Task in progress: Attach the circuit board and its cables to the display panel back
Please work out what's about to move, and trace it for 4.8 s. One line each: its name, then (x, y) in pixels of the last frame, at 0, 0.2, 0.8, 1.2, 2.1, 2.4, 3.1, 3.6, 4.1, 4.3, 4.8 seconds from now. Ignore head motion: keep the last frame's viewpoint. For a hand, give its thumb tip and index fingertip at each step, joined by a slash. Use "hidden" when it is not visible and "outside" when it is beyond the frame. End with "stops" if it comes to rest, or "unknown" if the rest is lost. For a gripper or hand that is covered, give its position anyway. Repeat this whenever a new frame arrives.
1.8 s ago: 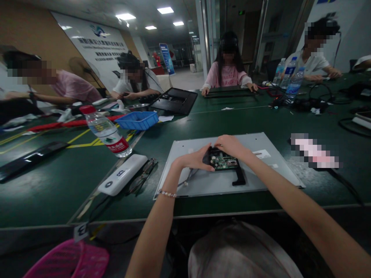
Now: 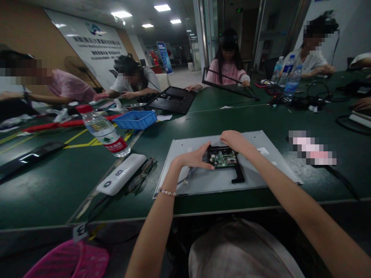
small white tape piece: (248, 155) (248, 155) (248, 155) (248, 155) (248, 155) (248, 155) (248, 155) (248, 155) (242, 157) (241, 158) (239, 152)
right hand: (222, 140)/(222, 142) (224, 142)/(223, 143) (218, 142)/(217, 143) (214, 146)/(212, 148) (215, 145)/(214, 148) (217, 147)/(212, 149) (242, 142)/(237, 142) (249, 155)/(247, 154) (245, 157)/(242, 158) (243, 156)/(238, 155) (242, 153)/(237, 141)

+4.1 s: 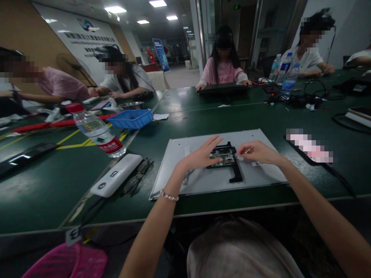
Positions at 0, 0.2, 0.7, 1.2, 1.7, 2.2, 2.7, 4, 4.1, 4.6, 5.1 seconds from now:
left hand: (221, 160)/(224, 138) (225, 156)/(230, 145) (233, 151)/(235, 154) (235, 154)/(236, 157) (235, 163)/(240, 157) (235, 167)/(240, 164) (233, 167)/(240, 164) (218, 145)/(222, 141) (214, 144)/(217, 140) (211, 144)/(213, 144) (209, 144)/(213, 140)
right hand: (242, 156)/(239, 157) (241, 155)/(235, 154) (239, 153)/(235, 140) (242, 156)/(238, 155) (243, 159)/(240, 161) (243, 161)/(239, 163) (244, 162)/(239, 161) (248, 156)/(243, 156) stops

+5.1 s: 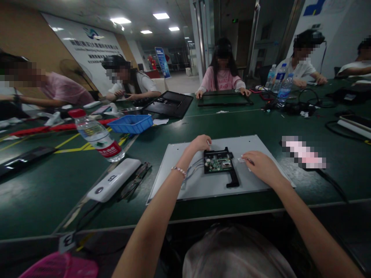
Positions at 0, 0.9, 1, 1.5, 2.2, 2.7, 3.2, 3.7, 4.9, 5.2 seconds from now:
left hand: (208, 149)/(211, 145) (215, 141)/(218, 140) (215, 142)/(218, 140) (212, 150)/(215, 148) (223, 170)/(231, 167) (223, 170)/(232, 166) (214, 142)/(219, 140) (215, 143)/(219, 142) (203, 150)/(206, 148) (204, 153)/(206, 153)
right hand: (247, 160)/(241, 159) (247, 159)/(242, 159) (247, 159)/(242, 158) (244, 161)/(242, 159) (246, 160)/(242, 161) (244, 162)/(241, 160) (246, 161)/(241, 160) (249, 158)/(242, 159) (216, 144)/(214, 146) (211, 149)/(210, 151)

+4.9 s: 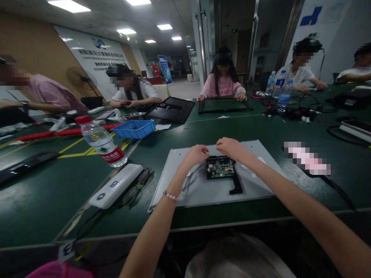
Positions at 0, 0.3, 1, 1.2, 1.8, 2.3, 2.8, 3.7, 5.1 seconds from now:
small white tape piece: hidden hidden (227, 148) (227, 148) (227, 148) (221, 149) (211, 155) hidden hidden
left hand: (207, 155)/(209, 153) (207, 158)/(209, 158) (207, 157)/(209, 155) (210, 160)/(209, 149) (211, 182)/(212, 153) (211, 183)/(211, 152) (211, 182)/(213, 154) (212, 183)/(211, 151) (223, 171)/(230, 158)
right hand: (219, 149)/(217, 151) (214, 154)/(213, 156) (233, 149)/(229, 149) (233, 148)/(231, 146) (229, 149)/(228, 150) (221, 149)/(220, 150) (214, 157)/(213, 159) (215, 158)/(211, 159) (245, 167)/(244, 167)

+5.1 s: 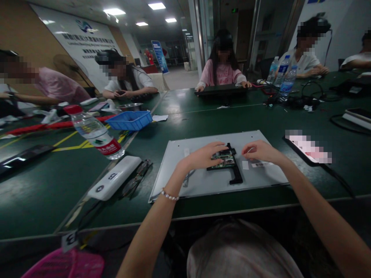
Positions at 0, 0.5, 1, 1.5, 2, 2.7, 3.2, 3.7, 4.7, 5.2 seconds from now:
small white tape piece: hidden hidden hidden hidden hidden hidden (207, 143) hidden hidden (221, 139)
small white tape piece: (245, 164) (246, 165) (240, 160) stops
left hand: (223, 162)/(230, 148) (223, 161)/(230, 151) (229, 162)/(238, 156) (231, 167)/(240, 165) (231, 167)/(239, 164) (231, 166)/(240, 162) (208, 144)/(211, 141) (210, 146)/(212, 148) (209, 143)/(213, 143) (219, 139)/(221, 137)
right hand: (245, 157)/(243, 157) (248, 166)/(243, 165) (242, 160)/(242, 159) (240, 161)/(238, 161) (243, 161)/(240, 162) (245, 154)/(242, 154) (246, 150)/(242, 152) (246, 151)/(242, 153) (242, 156)/(238, 155) (241, 159)/(240, 159)

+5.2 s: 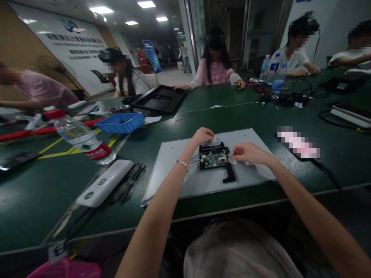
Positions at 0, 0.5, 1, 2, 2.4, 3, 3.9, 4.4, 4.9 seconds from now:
small white tape piece: (214, 139) (214, 140) (214, 140) hidden hidden (204, 145) hidden hidden hidden
small white tape piece: (232, 160) (233, 160) (240, 155) stops
left hand: (212, 139)/(214, 138) (214, 139)/(215, 138) (211, 136)/(212, 136) (204, 172)/(204, 145) (204, 171)/(206, 145) unknown
right hand: (234, 158)/(233, 158) (235, 159)/(234, 159) (241, 151)/(239, 150) (214, 141)/(216, 142) (205, 145)/(206, 147) (207, 143)/(206, 145) (209, 148)/(204, 150) (208, 147)/(205, 150) (231, 145)/(228, 145)

